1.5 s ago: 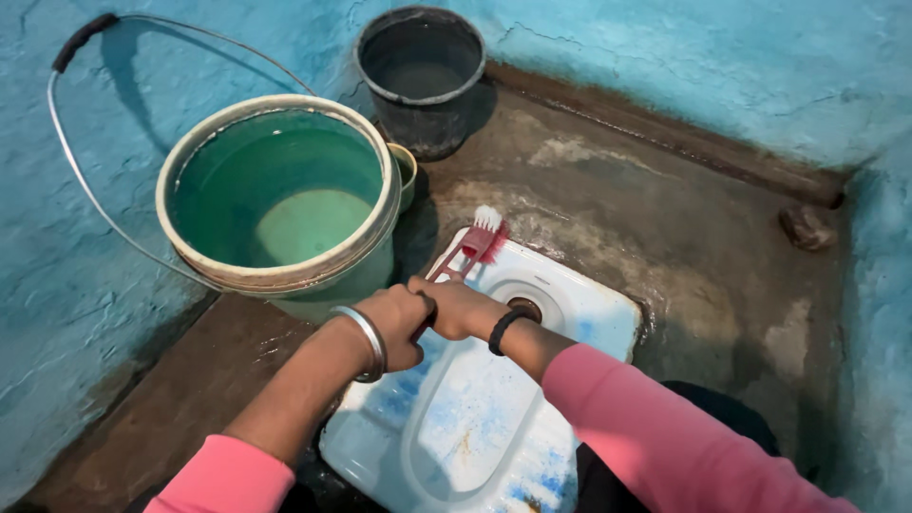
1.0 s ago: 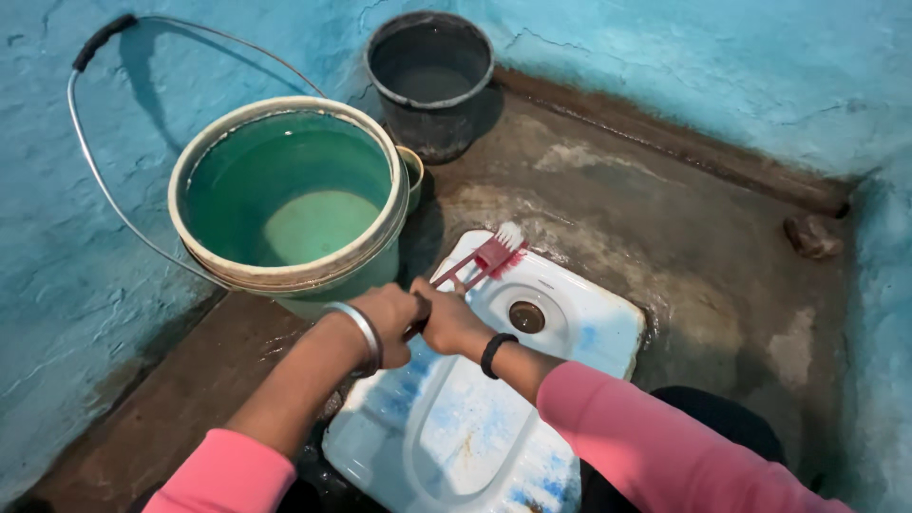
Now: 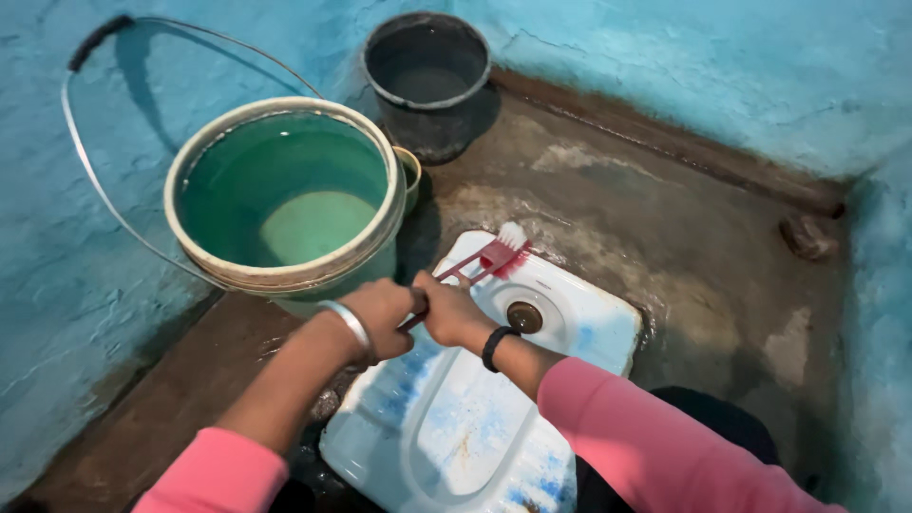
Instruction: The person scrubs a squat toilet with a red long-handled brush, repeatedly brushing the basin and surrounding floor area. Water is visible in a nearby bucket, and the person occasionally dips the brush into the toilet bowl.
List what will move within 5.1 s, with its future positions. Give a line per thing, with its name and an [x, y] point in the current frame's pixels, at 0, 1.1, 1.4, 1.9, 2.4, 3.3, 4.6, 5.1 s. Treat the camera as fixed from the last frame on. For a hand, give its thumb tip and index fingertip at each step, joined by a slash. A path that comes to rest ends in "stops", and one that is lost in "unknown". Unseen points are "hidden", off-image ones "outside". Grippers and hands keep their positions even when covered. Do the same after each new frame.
red long-handled toilet brush: [465, 272] [491, 291] [486, 296] [502, 310] [520, 316] [489, 312] [552, 333] [556, 328]
left hand: [406, 335]/[420, 312] [469, 335]/[476, 328] [474, 343]/[471, 337] [481, 371]/[486, 346] [487, 382]/[496, 343] [474, 380]/[481, 365] [523, 398]/[535, 388] [532, 395]/[535, 393]
right hand: [419, 309]/[412, 294] [468, 294]/[466, 297] [472, 294]/[462, 307] [484, 316]/[476, 326] [499, 323]/[490, 335] [478, 326]/[470, 344] [530, 344]/[521, 361] [536, 343]/[530, 358]

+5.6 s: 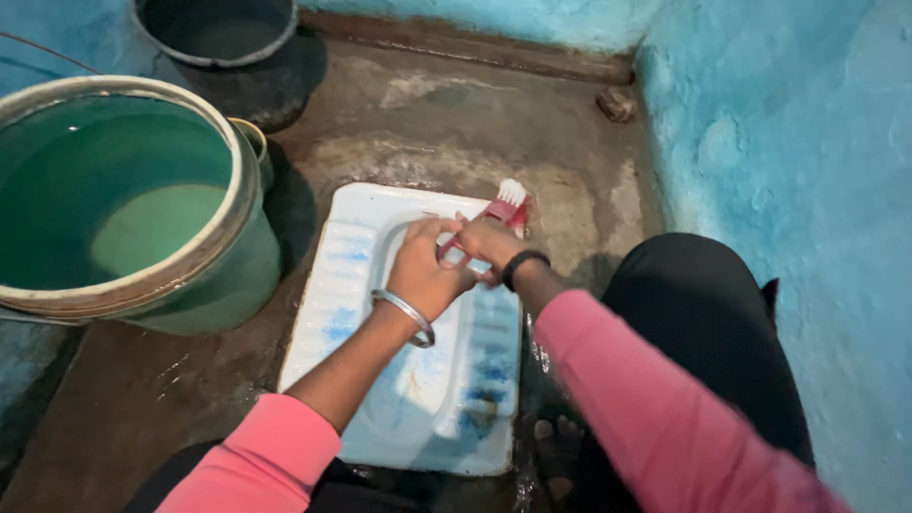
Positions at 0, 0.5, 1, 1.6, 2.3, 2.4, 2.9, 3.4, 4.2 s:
red long-handled toilet brush: [466, 239] [477, 230] [473, 220] [475, 229] [492, 246] [490, 235] [487, 231] [481, 231] [456, 246]
left hand: [466, 267]/[456, 221] [471, 270]/[459, 245] [475, 268]/[452, 260] [466, 288]/[447, 282] [483, 301]/[469, 287] [478, 286]/[463, 271] [466, 278]/[451, 268] [464, 276]/[454, 265] [454, 295]/[439, 299]
right hand: [452, 254]/[453, 230] [462, 267]/[444, 225] [458, 264]/[445, 250] [456, 279]/[440, 268] [469, 288]/[463, 278] [460, 277]/[455, 270] [452, 264]/[439, 249] [454, 262]/[437, 251] [447, 297]/[433, 277]

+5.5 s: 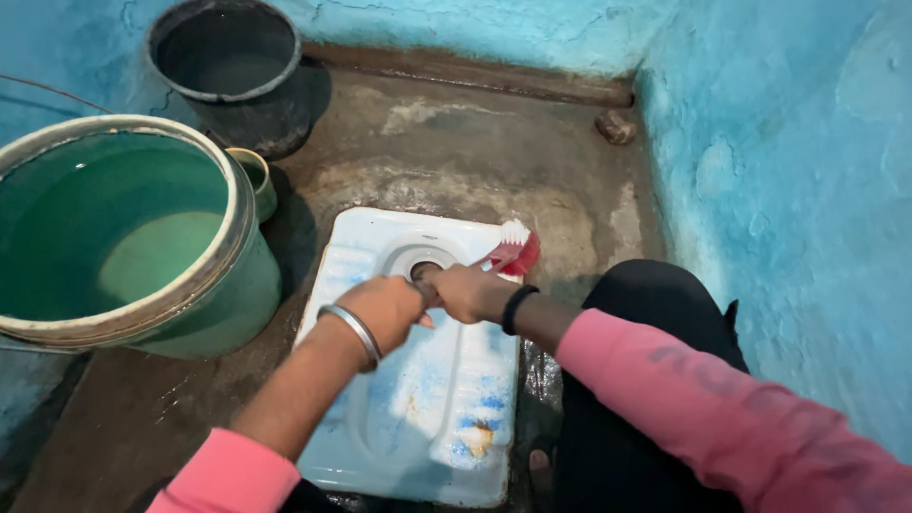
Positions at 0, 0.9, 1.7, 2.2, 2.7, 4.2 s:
red long-handled toilet brush: [476, 268] [477, 256] [465, 263] [454, 265] [404, 268] [389, 281]
left hand: [415, 317]/[418, 309] [451, 309]/[440, 300] [451, 313]/[440, 315] [456, 297]/[441, 299] [412, 309]/[402, 329] [434, 390]/[422, 351]
right hand: [448, 305]/[432, 293] [444, 296]/[437, 290] [451, 309]/[433, 301] [448, 306]/[430, 301] [406, 312]/[378, 297] [380, 309]/[398, 310]

